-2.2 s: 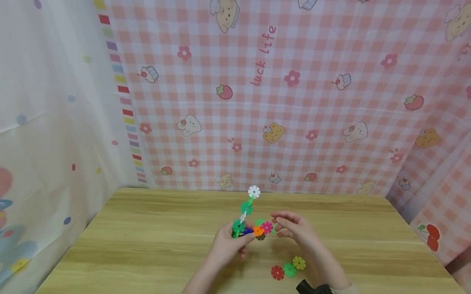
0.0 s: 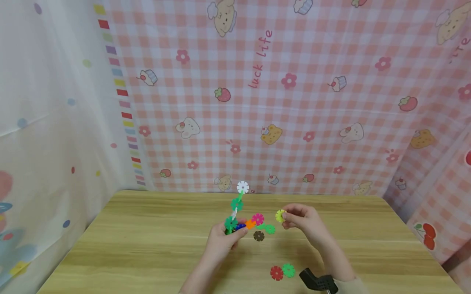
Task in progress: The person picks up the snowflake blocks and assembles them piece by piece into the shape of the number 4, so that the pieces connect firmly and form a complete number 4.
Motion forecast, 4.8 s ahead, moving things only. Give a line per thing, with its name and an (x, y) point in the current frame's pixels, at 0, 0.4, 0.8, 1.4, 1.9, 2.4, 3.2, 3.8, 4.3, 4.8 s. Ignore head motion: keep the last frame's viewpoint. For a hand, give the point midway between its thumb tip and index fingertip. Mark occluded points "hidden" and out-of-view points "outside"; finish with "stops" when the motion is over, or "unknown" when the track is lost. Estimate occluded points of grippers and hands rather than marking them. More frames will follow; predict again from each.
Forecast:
yellow snowflake block: (280, 216) (271, 211) (267, 215) (266, 212) (266, 211) (268, 211) (268, 211) (265, 208) (261, 206) (260, 205)
right hand: (278, 211) (269, 207) (266, 211) (264, 206) (264, 203) (264, 204) (263, 204) (275, 217) (285, 262) (286, 265)

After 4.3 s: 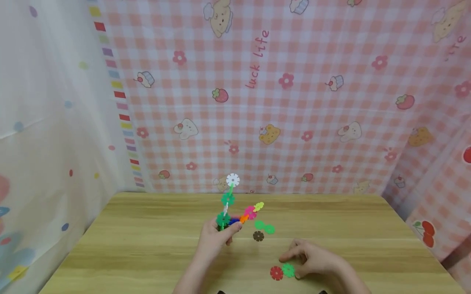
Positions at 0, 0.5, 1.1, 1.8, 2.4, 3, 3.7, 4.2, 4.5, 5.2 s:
yellow snowflake block: (259, 207) (258, 205) (257, 205) (260, 208) (262, 212) (260, 213) (263, 211) (264, 207) (264, 206) (253, 214)
light green snowflake block: (288, 270) (288, 270) (290, 257) (276, 202) (271, 205) (269, 207) (269, 207) (271, 204) (271, 203) (261, 211)
right hand: (284, 262) (285, 264) (287, 249) (274, 198) (269, 202) (267, 203) (267, 204) (269, 203) (269, 203) (260, 208)

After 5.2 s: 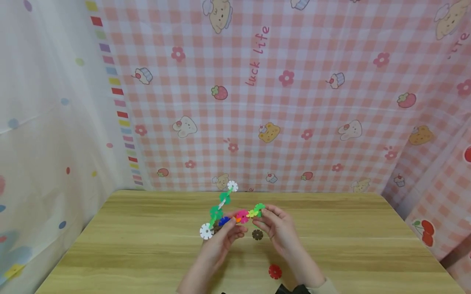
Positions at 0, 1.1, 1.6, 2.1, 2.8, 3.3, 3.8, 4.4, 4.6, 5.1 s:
yellow snowflake block: (252, 213) (250, 211) (251, 212) (252, 213) (247, 208) (249, 209) (250, 208) (252, 209) (250, 207) (246, 206)
light green snowflake block: (260, 210) (258, 208) (258, 209) (260, 210) (254, 205) (256, 205) (256, 203) (258, 204) (257, 203) (253, 202)
red snowflake block: (274, 271) (275, 273) (273, 271) (275, 267) (248, 223) (244, 224) stops
right hand: (259, 207) (268, 262) (267, 265) (270, 263) (244, 223) stops

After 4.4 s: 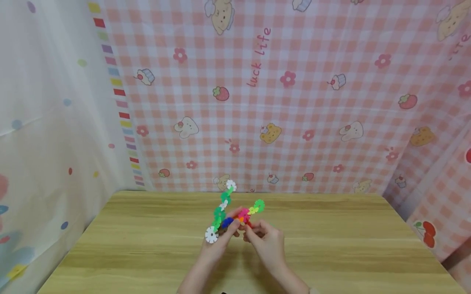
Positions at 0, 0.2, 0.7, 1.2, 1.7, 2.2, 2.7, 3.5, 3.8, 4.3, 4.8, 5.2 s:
light green snowflake block: hidden hidden hidden hidden hidden (270, 228) (269, 231) (253, 234) stops
right hand: (244, 224) (243, 222) (244, 224) (244, 224) (244, 224) (266, 221) (266, 228) (251, 232) stops

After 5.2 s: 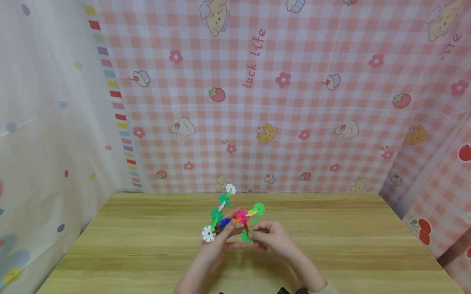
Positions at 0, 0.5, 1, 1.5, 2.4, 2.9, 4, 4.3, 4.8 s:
left hand: (237, 210) (238, 211) (238, 214) (240, 217) stops
right hand: (246, 231) (245, 231) (245, 232) (246, 234) (245, 235) (245, 234) (252, 230) (252, 233) (259, 227)

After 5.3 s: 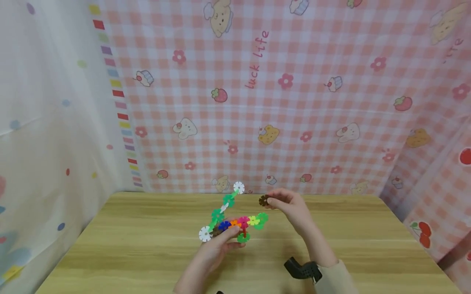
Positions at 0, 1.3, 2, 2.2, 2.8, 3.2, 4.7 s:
red snowflake block: (244, 231) (247, 233) (247, 233) (246, 232) (247, 232) (248, 233) (254, 236)
light green snowflake block: (244, 238) (247, 241) (246, 240) (246, 239) (247, 239) (248, 239) (253, 242)
brown snowflake block: (264, 201) (246, 211) (244, 211) (243, 211) (244, 212) (245, 213) (250, 217)
right hand: (264, 197) (244, 207) (238, 205) (239, 205) (241, 214) (242, 214) (247, 218)

